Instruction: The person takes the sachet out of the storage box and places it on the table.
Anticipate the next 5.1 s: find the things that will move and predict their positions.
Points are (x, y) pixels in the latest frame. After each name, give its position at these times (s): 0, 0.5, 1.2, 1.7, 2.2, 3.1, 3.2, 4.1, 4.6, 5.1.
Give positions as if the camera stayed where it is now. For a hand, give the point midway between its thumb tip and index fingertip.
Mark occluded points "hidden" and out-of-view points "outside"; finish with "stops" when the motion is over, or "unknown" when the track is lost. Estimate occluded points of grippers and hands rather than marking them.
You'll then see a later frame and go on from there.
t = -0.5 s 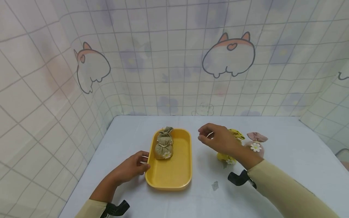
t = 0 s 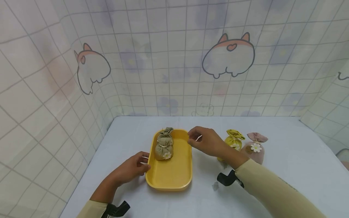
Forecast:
beige sachet with white flower: (164, 151) (164, 151) (164, 151) (164, 151) (164, 151) (164, 152) (164, 151) (173, 150) (178, 146) (183, 143)
right hand: (187, 138) (182, 139) (177, 141) (173, 140) (171, 139) (170, 143) (170, 143) (173, 138) (178, 135) (184, 130)

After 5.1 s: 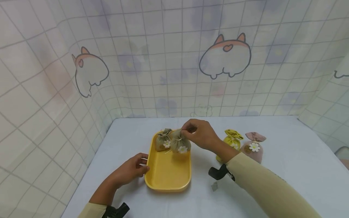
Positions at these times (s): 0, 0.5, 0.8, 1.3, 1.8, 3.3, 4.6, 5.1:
beige sachet with white flower: (181, 144) (191, 139) (196, 137) (204, 136) (207, 136) (213, 140) stops
right hand: (182, 131) (192, 128) (197, 126) (204, 125) (207, 125) (200, 125) (184, 129) (181, 130)

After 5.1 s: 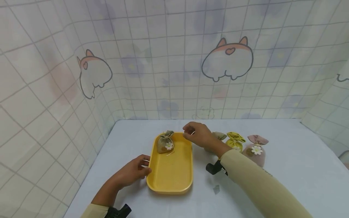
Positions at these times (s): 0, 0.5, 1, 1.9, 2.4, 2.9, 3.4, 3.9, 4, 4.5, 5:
khaki sachet with white flower: (165, 143) (165, 143) (165, 143) (165, 143) (166, 144) (167, 145) (173, 146) (178, 144) (178, 143) (182, 139) hidden
right hand: (183, 132) (180, 132) (177, 132) (173, 132) (172, 135) (172, 136) (175, 136) (179, 133) (180, 133) (185, 129) unknown

